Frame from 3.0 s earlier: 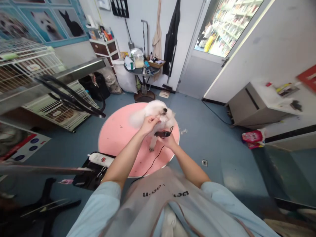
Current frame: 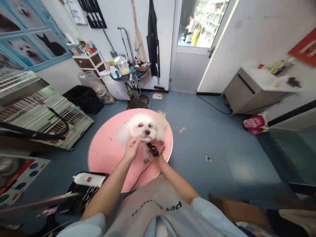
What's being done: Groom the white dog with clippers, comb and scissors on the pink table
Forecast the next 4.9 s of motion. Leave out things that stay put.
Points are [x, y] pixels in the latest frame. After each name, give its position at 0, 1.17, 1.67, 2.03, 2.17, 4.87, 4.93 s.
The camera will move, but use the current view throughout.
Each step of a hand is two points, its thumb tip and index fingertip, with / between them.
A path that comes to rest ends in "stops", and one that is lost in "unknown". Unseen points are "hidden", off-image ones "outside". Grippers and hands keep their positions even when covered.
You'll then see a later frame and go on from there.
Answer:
black and white corded clippers: [153, 149] [181, 136] [189, 147] [189, 156] [185, 151] [172, 154] [170, 152]
small white dog: [144, 130] [156, 135] [164, 137] [160, 140] [159, 141] [155, 129] [155, 128]
left hand: [142, 138]/[143, 140] [167, 152]/[163, 157] [178, 156]/[173, 163] [171, 160]/[169, 166] [169, 162]/[169, 166] [157, 127]/[153, 134] [157, 127]/[153, 134]
right hand: [147, 151]/[149, 146] [178, 136]/[179, 138] [188, 142]/[187, 148] [186, 148]/[185, 155] [184, 144]/[182, 151] [165, 152]/[170, 148] [161, 150]/[167, 145]

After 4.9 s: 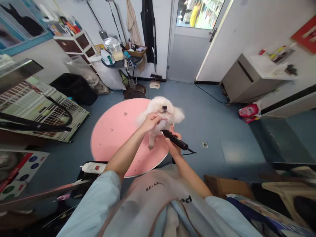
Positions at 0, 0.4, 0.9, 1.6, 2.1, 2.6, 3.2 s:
black and white corded clippers: [175, 140] [174, 132] [180, 125] [176, 122] [167, 127] [163, 137] [162, 150]
small white dog: [160, 117] [157, 115] [161, 115] [163, 118] [164, 117] [163, 118] [169, 122]
left hand: [162, 117]/[158, 123] [161, 115]/[162, 121] [170, 112]/[168, 118] [175, 115]/[173, 117] [177, 116]/[175, 119] [176, 119]/[173, 123] [167, 122]/[167, 127]
right hand: [167, 138]/[172, 134] [165, 132]/[170, 127] [171, 127]/[175, 123] [166, 126]/[168, 123] [159, 128]/[161, 128] [157, 138]/[159, 133] [158, 148]/[157, 143]

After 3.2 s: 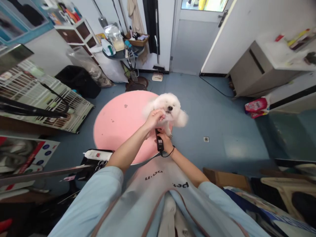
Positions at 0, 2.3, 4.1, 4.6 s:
black and white corded clippers: [159, 142] [181, 112] [162, 129] [166, 144]
right hand: [156, 139]/[155, 134] [180, 111]/[180, 113] [159, 135]/[162, 131] [161, 146]/[163, 146]

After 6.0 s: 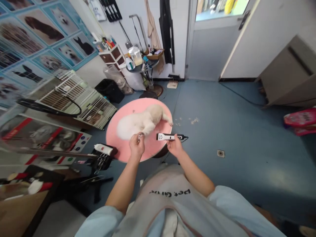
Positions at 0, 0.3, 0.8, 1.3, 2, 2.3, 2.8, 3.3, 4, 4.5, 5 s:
black and white corded clippers: [169, 137] [164, 131] [161, 134] [161, 137] [155, 142] [155, 141] [155, 140] [155, 136] [155, 132] [152, 125] [152, 123]
small white dog: [143, 122] [144, 123] [146, 124] [146, 125] [145, 126] [144, 126] [144, 127] [144, 128] [139, 130] [134, 133] [134, 134]
left hand: [141, 135]/[143, 137] [138, 138]/[139, 143] [140, 141]/[142, 145] [142, 142]/[144, 142] [142, 145]/[142, 143] [141, 147]/[142, 145] [143, 148]/[143, 146] [141, 148]/[141, 147] [137, 156]/[139, 154] [134, 160]/[136, 157] [133, 162]/[136, 159]
right hand: [172, 133]/[169, 137] [163, 127]/[163, 131] [161, 132]/[161, 134] [162, 135]/[162, 136] [157, 137]/[157, 139] [154, 138]/[153, 140] [154, 136]/[155, 140] unknown

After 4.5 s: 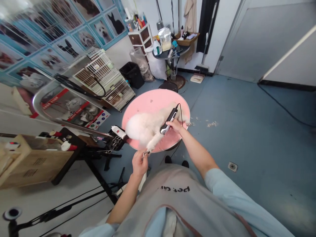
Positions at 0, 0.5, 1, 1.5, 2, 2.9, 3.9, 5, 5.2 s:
black and white corded clippers: [169, 121] [170, 120] [174, 122] [170, 141] [169, 142] [177, 137] [186, 129] [170, 139] [179, 140]
small white dog: [150, 126] [149, 127] [150, 126] [155, 126] [156, 126] [150, 126] [148, 135] [148, 138] [150, 138]
left hand: [146, 153]/[148, 151] [144, 155]/[147, 152] [141, 155]/[143, 152] [139, 154]/[141, 151] [141, 155]/[143, 152] [140, 150]/[142, 149] [141, 147]/[144, 147] [148, 142]/[150, 141] [148, 142]/[150, 141]
right hand: [167, 123]/[168, 122] [167, 122]/[168, 121] [169, 126]/[169, 123] [164, 140]/[164, 135] [168, 142]/[165, 138] [176, 136]/[172, 133] [183, 133]/[178, 128] [173, 139]/[166, 137] [180, 140]/[171, 139]

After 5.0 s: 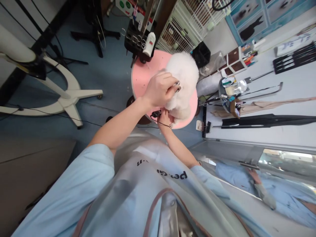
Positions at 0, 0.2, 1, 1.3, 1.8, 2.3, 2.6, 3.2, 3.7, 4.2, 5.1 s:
black and white corded clippers: [158, 114] [160, 124] [168, 133] [171, 129] [179, 128] [188, 118] [178, 121] [185, 113] [173, 117] [162, 112] [169, 110]
small white dog: [181, 86] [180, 88] [181, 93] [180, 93] [177, 92] [175, 87] [178, 87] [185, 87] [183, 87] [181, 85] [170, 83]
left hand: [177, 86]/[174, 89] [176, 86]/[173, 89] [173, 87]/[169, 90] [171, 87]/[167, 91] [170, 88]/[165, 92] [169, 88]/[166, 91] [169, 88]/[166, 91] [164, 90]/[162, 94] [158, 87]/[156, 90] [153, 88]/[154, 91] [138, 96]/[142, 98]
right hand: [160, 117]/[160, 109] [161, 124]/[159, 115] [166, 131]/[165, 125] [170, 130]/[169, 124] [176, 128]/[175, 122] [180, 121]/[180, 114] [173, 121]/[173, 115] [188, 111]/[184, 113] [181, 115]/[173, 118] [172, 112]/[165, 115] [173, 105]/[172, 109]

